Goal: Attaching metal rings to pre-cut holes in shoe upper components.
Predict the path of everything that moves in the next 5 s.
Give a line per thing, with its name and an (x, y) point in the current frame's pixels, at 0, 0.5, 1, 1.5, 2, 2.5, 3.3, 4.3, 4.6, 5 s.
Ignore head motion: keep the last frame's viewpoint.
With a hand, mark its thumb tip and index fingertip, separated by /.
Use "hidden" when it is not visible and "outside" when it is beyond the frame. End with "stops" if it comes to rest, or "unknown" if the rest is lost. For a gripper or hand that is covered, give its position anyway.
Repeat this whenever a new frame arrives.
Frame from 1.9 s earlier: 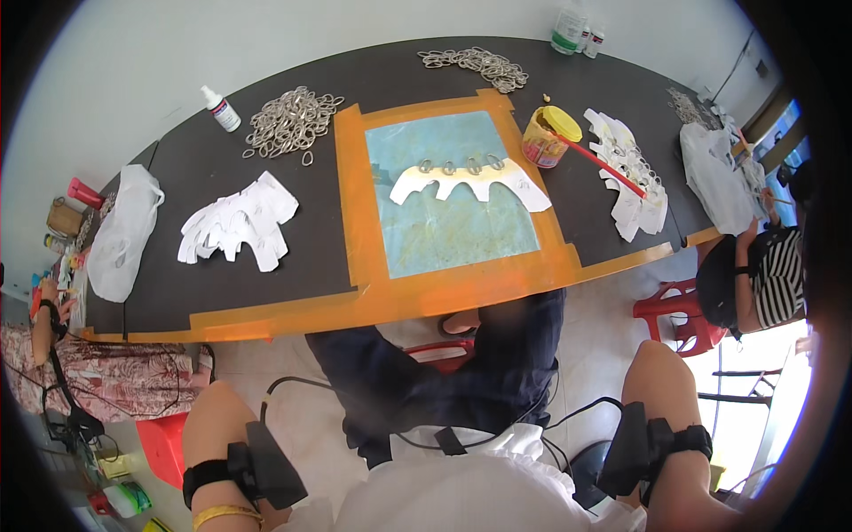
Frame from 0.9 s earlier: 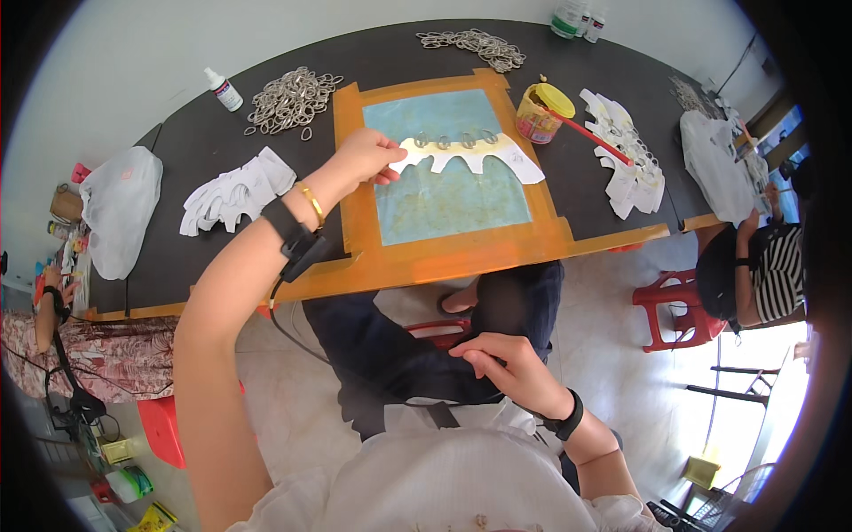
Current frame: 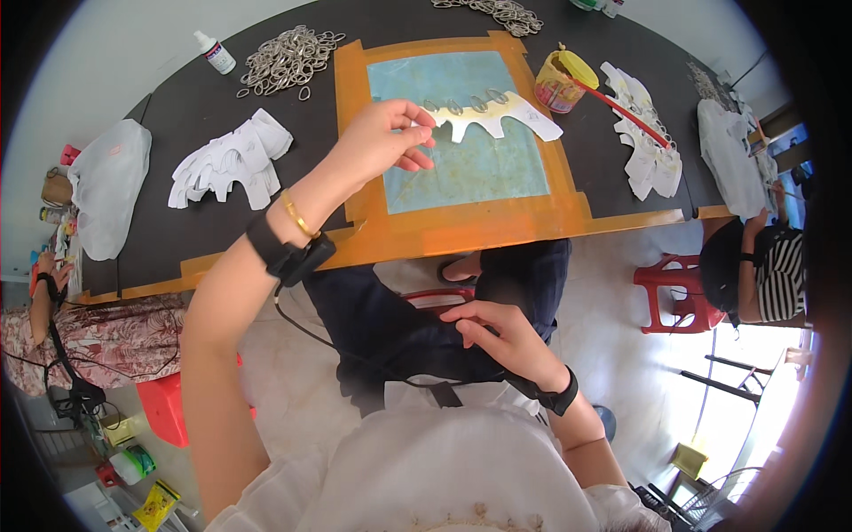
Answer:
white shoe upper piece with four metal rings: (479, 113) (462, 195) (486, 229) (485, 230) (484, 231) (486, 229) (491, 228) (480, 227) stops
left hand: (429, 128)/(430, 128) (472, 328)/(474, 323) (472, 271)/(493, 264) (474, 270)/(492, 269) (467, 281)/(480, 280) (477, 283)/(489, 291) (486, 295)/(484, 285) (471, 283)/(471, 286) (471, 285)/(468, 282) (468, 281)/(474, 280)
right hand: (461, 328)/(449, 319) (473, 273)/(482, 267) (516, 294)/(518, 284) (504, 279)/(517, 274) (502, 284)/(518, 274) (510, 285)/(523, 273) (494, 293)/(499, 285) (508, 280)/(508, 275) (489, 289)/(492, 282) (484, 290)/(491, 286)

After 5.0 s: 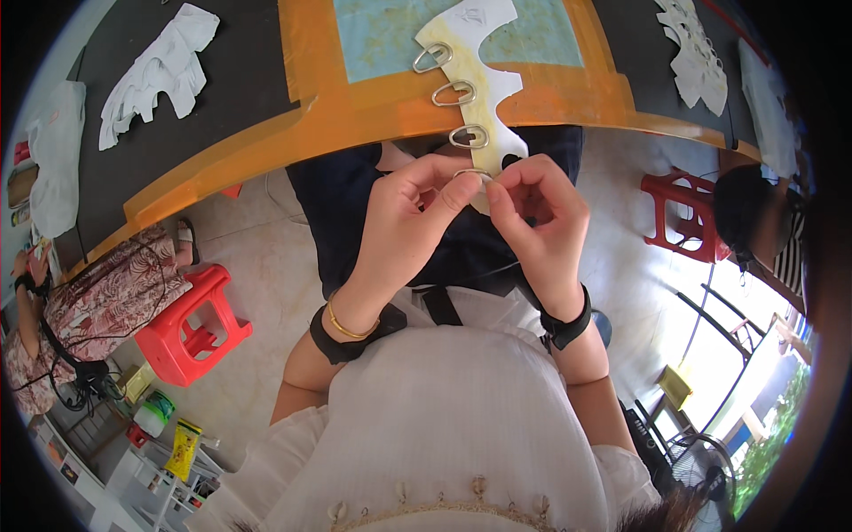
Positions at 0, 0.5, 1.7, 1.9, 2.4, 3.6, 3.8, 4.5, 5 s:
left hand: (470, 176)/(478, 173) (474, 191)/(473, 173) (468, 197)/(467, 181) (469, 191)/(466, 177) (476, 181)/(474, 172) (481, 187)/(477, 181) (480, 186)/(476, 181) (484, 192)/(479, 189) (486, 191)/(478, 191)
right hand: (492, 189)/(502, 184) (498, 191)/(499, 176) (487, 174)/(493, 168) (484, 178)/(491, 172) (496, 184)/(507, 181) (494, 187)/(506, 188) (493, 186)/(506, 188) (499, 191)/(536, 187) (499, 192)/(538, 188)

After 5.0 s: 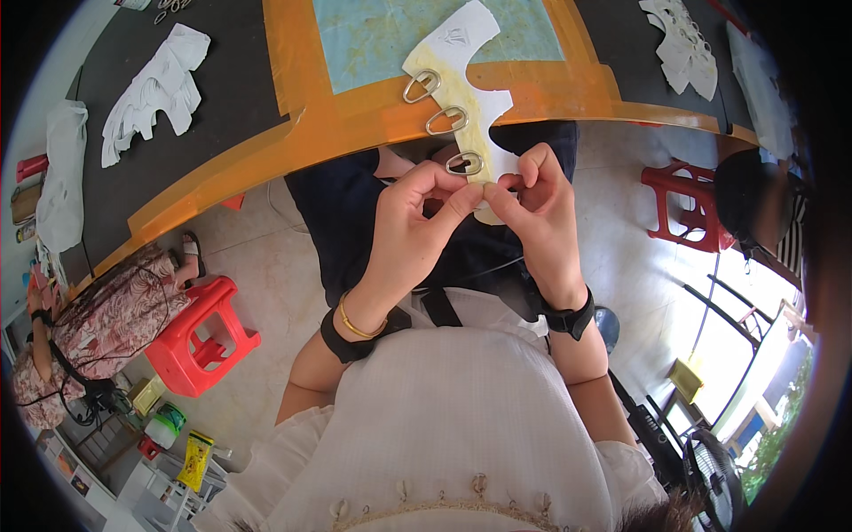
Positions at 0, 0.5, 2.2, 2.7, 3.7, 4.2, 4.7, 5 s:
white shoe upper piece with four metal rings: (474, 120) (475, 122) (468, 107) (477, 112) (476, 109) (474, 107) (471, 109) (472, 102)
left hand: (476, 192)/(469, 192) (477, 193)/(470, 194) (486, 166)/(476, 168) (493, 173)/(484, 173) (495, 168)/(481, 170) (494, 164)/(478, 165) (491, 165)/(481, 169) (492, 162)/(477, 162)
right hand: (489, 191)/(527, 185) (488, 191)/(523, 183) (534, 175)/(544, 159) (506, 181)/(502, 201) (503, 181)/(501, 185) (501, 186)/(497, 188) (507, 188)/(504, 198) (527, 182)/(517, 187)

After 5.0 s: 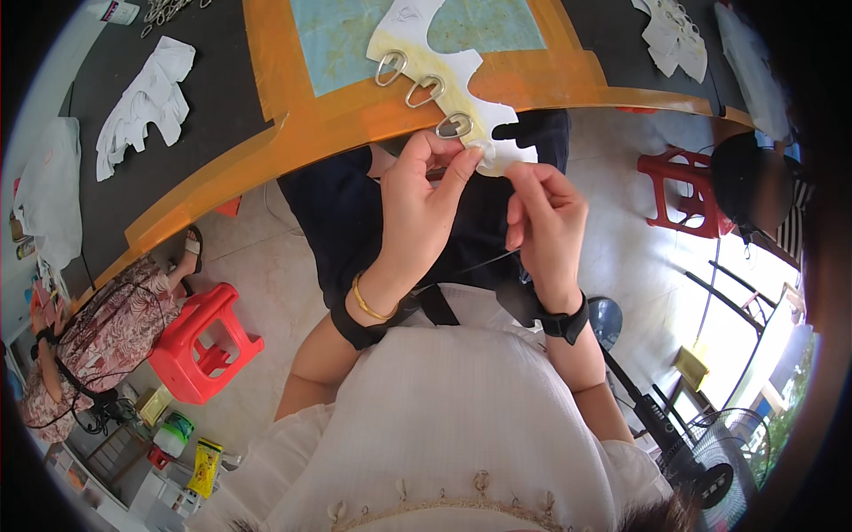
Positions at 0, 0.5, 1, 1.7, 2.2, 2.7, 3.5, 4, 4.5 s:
white shoe upper piece with four metal rings: (455, 97) (457, 101) (453, 97) (455, 96) (421, 72) (440, 74) (442, 71) (436, 72) (445, 77)
left hand: (478, 155)/(464, 157) (477, 159)/(463, 157) (479, 155)/(461, 154) (481, 149)/(467, 152) (453, 116)/(446, 126) (478, 128)/(471, 129) (470, 135)/(465, 135) (467, 137)/(460, 135) (470, 144)/(459, 138)
right hand: (515, 174)/(505, 180) (491, 162)/(478, 172) (496, 165)/(492, 166) (495, 170)/(489, 173) (510, 183)/(508, 197) (519, 148)/(504, 150) (492, 143)/(495, 147) (503, 147)/(498, 150) (490, 146)/(479, 153)

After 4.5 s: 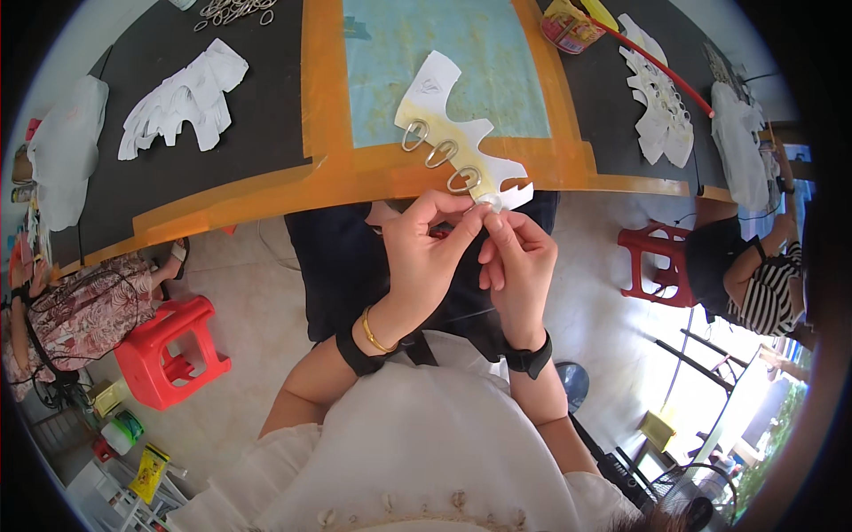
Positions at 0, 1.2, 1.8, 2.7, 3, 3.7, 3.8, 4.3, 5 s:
white shoe upper piece with four metal rings: (465, 150) (464, 150) (461, 154) (482, 163) (477, 169) (484, 169) (485, 170) (479, 172) (484, 180)
left hand: (476, 212)/(466, 206) (482, 204)/(473, 209) (475, 210)/(471, 213) (514, 286)/(505, 208) (503, 240)/(501, 211) (500, 216)/(506, 210) (504, 217)/(506, 212) (496, 232)/(492, 228) (503, 235)/(501, 228)
right hand: (492, 216)/(481, 221) (496, 220)/(491, 234) (494, 217)/(482, 216) (516, 223)/(508, 214) (505, 234)/(501, 221) (528, 252)/(528, 247) (565, 259)/(568, 260) (496, 233)/(517, 232) (518, 245)/(541, 248)

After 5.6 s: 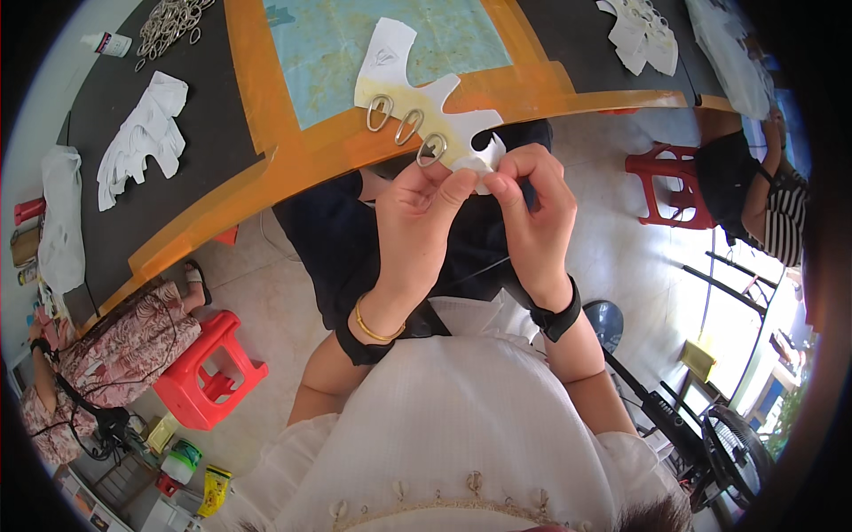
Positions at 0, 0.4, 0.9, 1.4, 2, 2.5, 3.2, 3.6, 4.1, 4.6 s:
white shoe upper piece with four metal rings: (437, 124) (439, 124) (442, 125) (433, 126) (425, 124) (420, 123) (418, 125) (424, 125) (432, 143) (430, 147)
left hand: (470, 176)/(473, 170) (473, 173)/(473, 164) (473, 171)/(479, 156) (468, 176)/(474, 161) (447, 178)/(461, 175) (449, 195)/(445, 193) (456, 210)/(452, 186) (452, 243)/(444, 202) (427, 183)/(449, 162) (423, 182)/(440, 161)
right hand: (483, 176)/(502, 183) (487, 171)/(503, 169) (476, 187)/(498, 169) (516, 187)/(543, 125) (459, 176)/(480, 115) (454, 170)/(494, 109) (461, 167)/(484, 110) (482, 160)/(492, 110) (476, 195)/(485, 135) (464, 180)/(484, 117)

